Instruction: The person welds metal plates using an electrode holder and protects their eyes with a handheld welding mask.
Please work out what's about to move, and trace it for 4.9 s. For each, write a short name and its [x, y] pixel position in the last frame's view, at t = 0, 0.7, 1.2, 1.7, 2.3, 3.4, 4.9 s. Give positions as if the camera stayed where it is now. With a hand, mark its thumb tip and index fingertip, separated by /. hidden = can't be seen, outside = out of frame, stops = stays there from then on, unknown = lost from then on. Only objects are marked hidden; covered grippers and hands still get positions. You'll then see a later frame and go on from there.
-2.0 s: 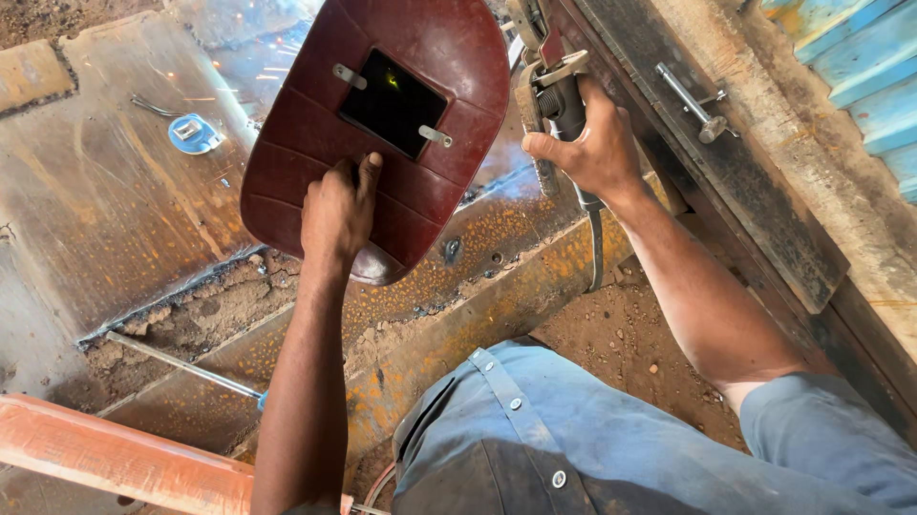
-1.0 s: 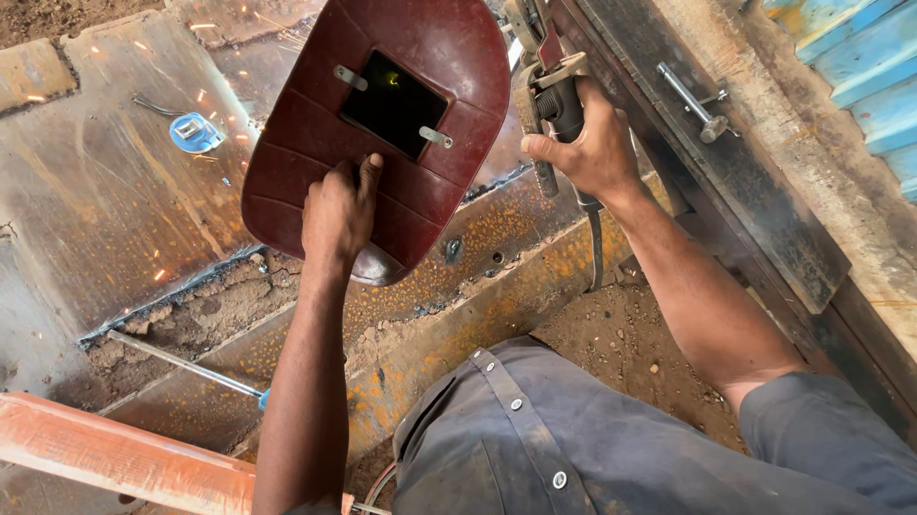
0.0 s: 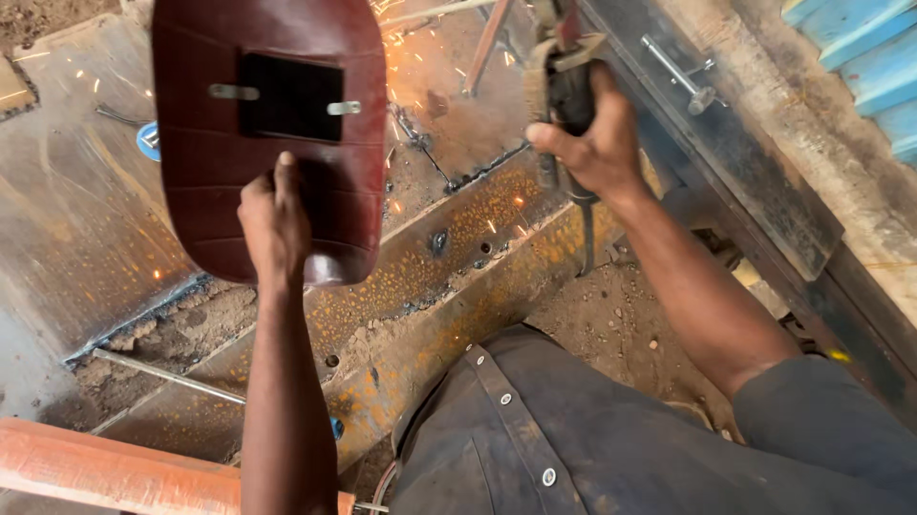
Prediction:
maroon handheld welding mask: [275, 122] [227, 145] [240, 162] [284, 197] [282, 177] [404, 210] [410, 209]
electrode holder with welding rod: [565, 79] [632, 126] [692, 199] [684, 264] [627, 291] [608, 277] [601, 284]
left hand: [283, 155]/[302, 196] [242, 174]/[273, 207] [259, 196]/[285, 232] [299, 236]/[321, 264] [291, 209]/[309, 243] [389, 242]/[378, 248] [396, 239]/[386, 238]
right hand: [536, 129]/[556, 84] [605, 181]/[621, 128] [664, 252]/[681, 190] [661, 332]/[668, 260] [592, 344]/[628, 274] [577, 325]/[604, 269] [566, 330]/[599, 264]

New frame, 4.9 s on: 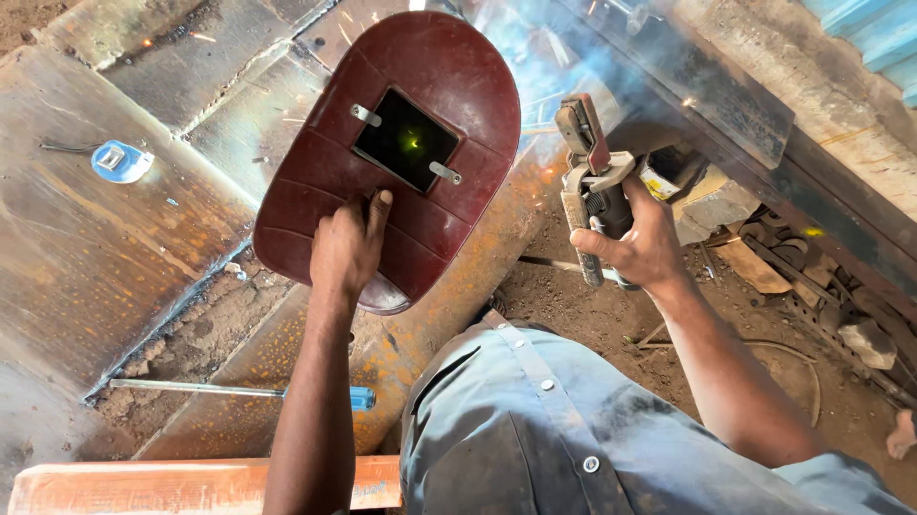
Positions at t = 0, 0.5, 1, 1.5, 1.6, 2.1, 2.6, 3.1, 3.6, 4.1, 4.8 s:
maroon handheld welding mask: [391, 160] [390, 160] [385, 167] [252, 139] [247, 141] [297, 152] [297, 146] [380, 163] stops
electrode holder with welding rod: [596, 186] [598, 187] [593, 189] [609, 184] [610, 185] [598, 187] [586, 190] [583, 193] [581, 192] stops
left hand: [386, 192]/[373, 197] [385, 191]/[371, 201] [381, 193]/[367, 197] [276, 168]/[295, 210] [264, 173]/[287, 217] [303, 182]/[308, 219] [299, 176]/[310, 212] [374, 184]/[363, 210] [384, 187]/[365, 215] stops
right hand: [573, 237]/[589, 169] [576, 234]/[593, 171] [572, 236]/[587, 179] [589, 235]/[602, 173] [587, 232]/[603, 171] [579, 238]/[593, 175] [573, 236]/[584, 188] [568, 243]/[584, 179] [566, 238]/[581, 182] [561, 236]/[575, 177] [560, 236]/[573, 175]

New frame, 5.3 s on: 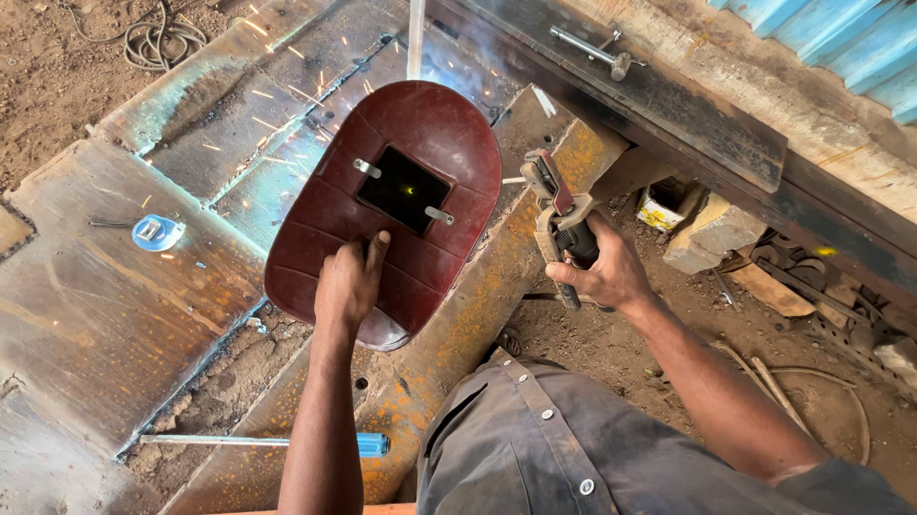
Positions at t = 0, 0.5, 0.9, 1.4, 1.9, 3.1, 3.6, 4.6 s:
electrode holder with welding rod: [563, 225] [562, 225] [556, 222] [553, 222] [550, 220] [547, 216] [543, 214] [539, 212]
right hand: [551, 269]/[560, 215] [549, 267]/[559, 213] [545, 266]/[553, 215] [541, 265]/[554, 215] [540, 263]/[550, 212] [537, 261]/[546, 214] stops

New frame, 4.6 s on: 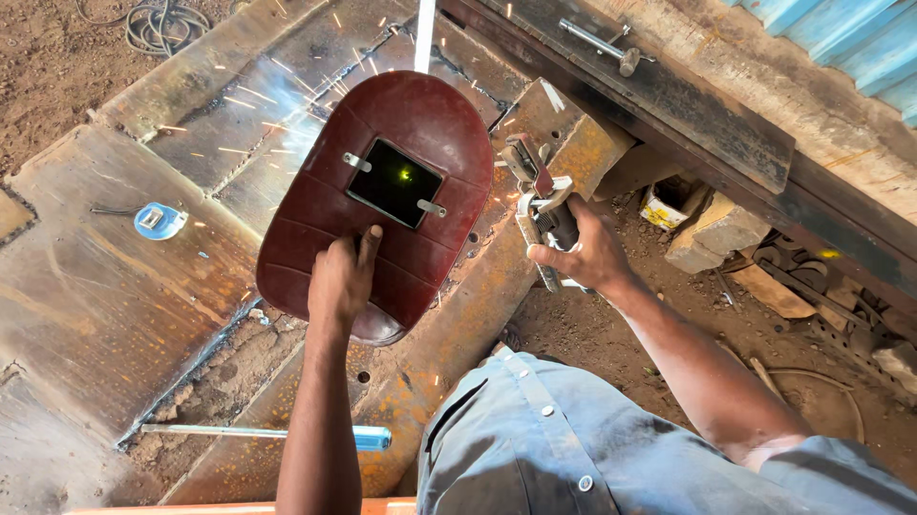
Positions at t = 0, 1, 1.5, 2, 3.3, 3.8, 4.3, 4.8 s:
maroon handheld welding mask: [380, 205] [378, 206] [379, 207] [379, 206] [378, 208] [376, 209] [361, 200] [269, 190]
electrode holder with welding rod: [545, 206] [540, 203] [539, 203] [537, 202] [533, 199] [531, 198] [533, 195] [540, 176]
left hand: [377, 225]/[362, 257] [374, 225]/[364, 254] [374, 226]/[366, 253] [375, 229]/[362, 257] [375, 228]/[363, 255] [372, 230]/[362, 256] [363, 228]/[355, 255] [279, 220]/[299, 253]
right hand: [534, 253]/[548, 209] [529, 250]/[541, 199] [527, 246]/[539, 202] [523, 247]/[538, 196] [518, 244]/[534, 199] [518, 243]/[533, 202] [519, 242]/[527, 201] [525, 219]/[539, 169]

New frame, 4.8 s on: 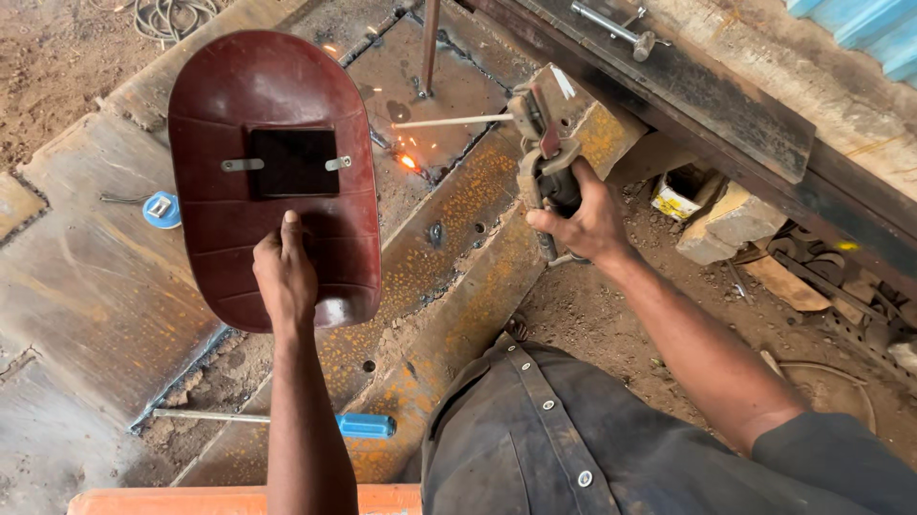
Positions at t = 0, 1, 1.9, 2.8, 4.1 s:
maroon handheld welding mask: [278, 180] [294, 178] [392, 195] stops
electrode holder with welding rod: [549, 169] [538, 184] stops
left hand: [287, 210]/[307, 244] [301, 209]/[318, 247] [384, 218]/[377, 246] stops
right hand: [533, 213]/[548, 162] [523, 226]/[543, 188] [522, 226]/[538, 191] [518, 225]/[535, 187] [514, 222]/[531, 183]

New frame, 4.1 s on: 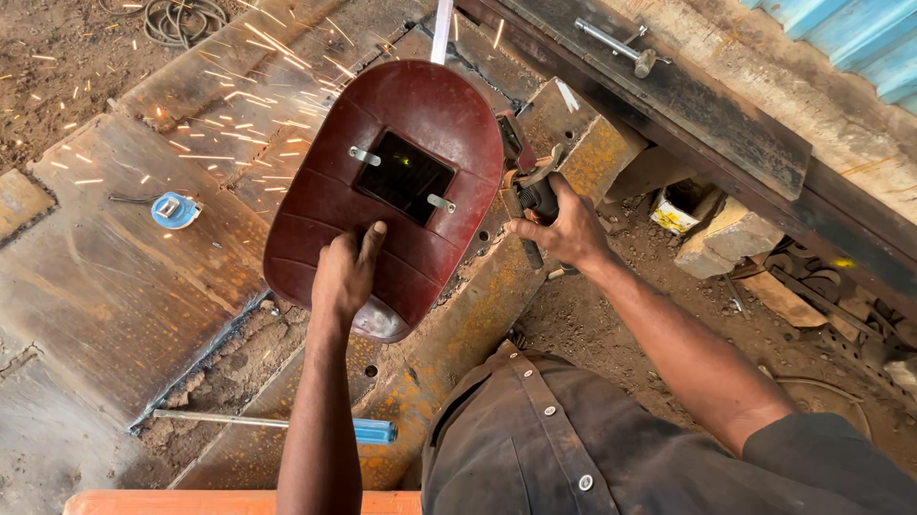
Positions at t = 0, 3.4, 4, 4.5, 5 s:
maroon handheld welding mask: [388, 197] outside outside outside outside
electrode holder with welding rod: [532, 186] hidden hidden [494, 196] [569, 188]
left hand: [381, 221]/[372, 247] outside outside outside outside

